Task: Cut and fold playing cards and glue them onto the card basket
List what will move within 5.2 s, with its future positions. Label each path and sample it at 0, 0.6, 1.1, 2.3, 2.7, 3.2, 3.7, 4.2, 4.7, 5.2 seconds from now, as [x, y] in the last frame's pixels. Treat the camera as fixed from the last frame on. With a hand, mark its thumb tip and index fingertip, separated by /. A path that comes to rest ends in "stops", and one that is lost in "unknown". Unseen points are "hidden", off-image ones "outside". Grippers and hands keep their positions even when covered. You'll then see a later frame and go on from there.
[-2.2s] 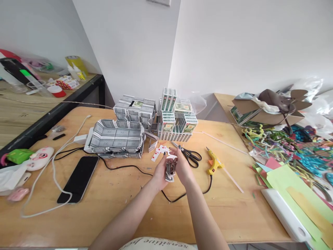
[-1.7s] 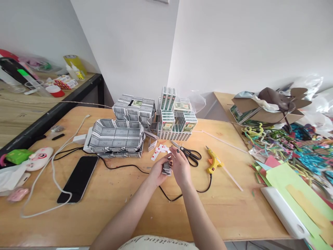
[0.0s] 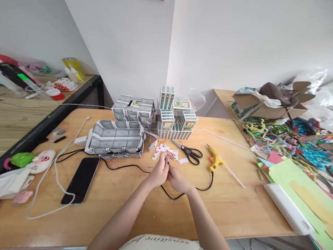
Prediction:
stack of cut playing card strips: [167, 162] [166, 161] [161, 166] [162, 166] [162, 167] [163, 165] [163, 164] [160, 160] stops
left hand: [169, 166]/[171, 156] [169, 164]/[168, 159] [166, 168]/[166, 167] [163, 169]/[164, 172] [163, 170]/[164, 174] [164, 168]/[165, 167] [164, 168]/[166, 165] [162, 162]/[163, 158] [162, 164]/[163, 163] [163, 164]/[164, 162]
right hand: [164, 174]/[163, 174] [165, 168]/[160, 164] [169, 164]/[166, 160] [164, 163]/[166, 165] [164, 164]/[166, 166] [183, 161]/[178, 157] [182, 162]/[181, 163] [165, 165]/[160, 161] [172, 157]/[176, 150] [172, 155]/[173, 158]

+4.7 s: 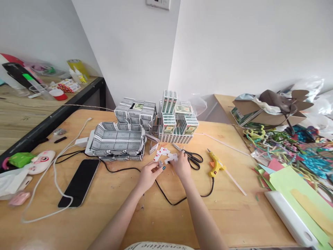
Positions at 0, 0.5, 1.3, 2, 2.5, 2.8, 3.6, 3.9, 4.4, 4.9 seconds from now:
stack of cut playing card strips: [161, 166] [161, 165] [164, 164] [157, 163] [153, 163] [152, 163] [158, 169] [154, 163] [152, 161] [154, 163]
left hand: [162, 168]/[163, 167] [164, 168]/[165, 166] [164, 169]/[165, 167] [159, 166]/[159, 161] [155, 164]/[156, 161] [154, 165]/[155, 162] [161, 173]/[164, 170] [156, 168]/[159, 165] [154, 163]/[156, 160] [156, 167]/[158, 162]
right hand: [173, 161]/[177, 154] [172, 160]/[174, 162] [169, 164]/[167, 174] [165, 163]/[167, 160] [164, 163]/[165, 163] [164, 166]/[163, 165] [158, 167]/[163, 170] [166, 161]/[167, 161] [170, 164]/[167, 161] [162, 164]/[159, 163]

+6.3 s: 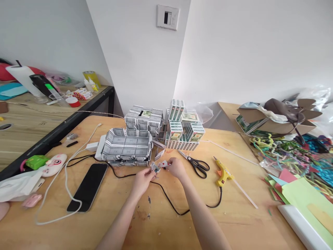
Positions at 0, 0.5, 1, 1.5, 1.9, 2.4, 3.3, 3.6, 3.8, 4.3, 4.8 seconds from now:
stack of cut playing card strips: [155, 168] [162, 166] [154, 168] [145, 171] [151, 166] [174, 168] [173, 168] [174, 168] [175, 168] [176, 169] [177, 171]
left hand: [157, 172]/[157, 170] [166, 169]/[168, 165] [157, 168]/[160, 167] [148, 175]/[149, 172] [158, 171]/[158, 171] [176, 173]/[178, 170] [173, 174]/[174, 173] [173, 171]/[174, 174] [173, 171]/[174, 174] [174, 174]/[176, 175] [177, 175]/[177, 177]
right hand: [167, 167]/[168, 167] [167, 173]/[162, 163] [162, 178]/[154, 169] [157, 169]/[157, 167] [162, 171]/[163, 171] [177, 171]/[177, 171] [173, 167]/[172, 166] [175, 165]/[175, 165] [176, 163]/[175, 166] [178, 164]/[176, 166] [178, 169]/[178, 167]

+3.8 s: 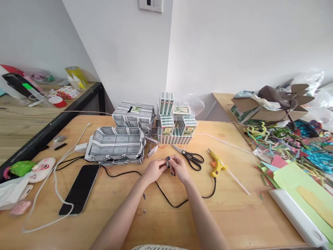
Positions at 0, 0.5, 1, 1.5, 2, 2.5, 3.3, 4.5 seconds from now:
left hand: [166, 166]/[168, 169] [168, 169]/[170, 170] [171, 170]/[171, 172] [168, 170]/[169, 171] [169, 171]/[169, 173] [167, 168]/[171, 164] [168, 170]/[175, 167] [156, 166]/[160, 158]
right hand: [169, 158]/[168, 161] [171, 159]/[170, 161] [171, 164]/[171, 162] [169, 164]/[172, 162] [169, 164]/[171, 163] [172, 164]/[169, 159] [170, 173]/[166, 159] [168, 176]/[169, 158]

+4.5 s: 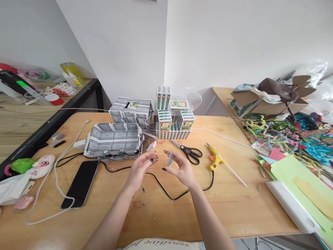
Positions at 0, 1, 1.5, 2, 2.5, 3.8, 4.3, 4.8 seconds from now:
stack of cut playing card strips: [170, 160] [164, 164] [164, 165] [163, 163] [165, 159] [163, 161] stops
left hand: [154, 161]/[158, 153] [167, 170]/[170, 167] [166, 172]/[168, 164] [164, 168]/[167, 161] [165, 162]/[168, 157] [165, 166]/[165, 167] stops
right hand: [165, 170]/[166, 153] [164, 167]/[161, 161] [164, 166]/[162, 160] [164, 165]/[161, 157] [166, 161]/[163, 153] [163, 157]/[165, 159] [162, 157]/[166, 160] [165, 162]/[163, 158]

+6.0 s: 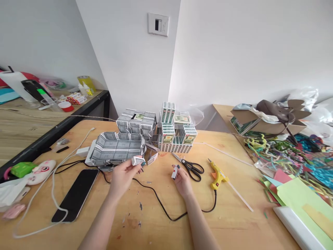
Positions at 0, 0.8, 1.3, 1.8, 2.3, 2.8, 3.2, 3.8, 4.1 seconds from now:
stack of cut playing card strips: [138, 161] hidden hidden hidden [169, 161] stops
cut playing card pieces with red pips: [175, 172] [180, 172] [179, 172] [178, 170] [174, 173] [170, 174] [170, 174] [167, 176] [165, 176]
left hand: [141, 164]/[141, 158] [172, 159]/[173, 159] [174, 159]/[176, 159] [173, 164]/[173, 165] [172, 173]/[173, 175] [167, 171]/[166, 176] [166, 170]/[164, 177] [164, 177]/[164, 171] [160, 175]/[161, 174]
right hand: [178, 168]/[174, 167] [182, 168]/[180, 167] [182, 167]/[180, 166] [181, 167]/[179, 166] [178, 175]/[176, 173] [175, 176]/[174, 178] [175, 176]/[173, 175] [178, 179]/[175, 176] [196, 173]/[193, 166]

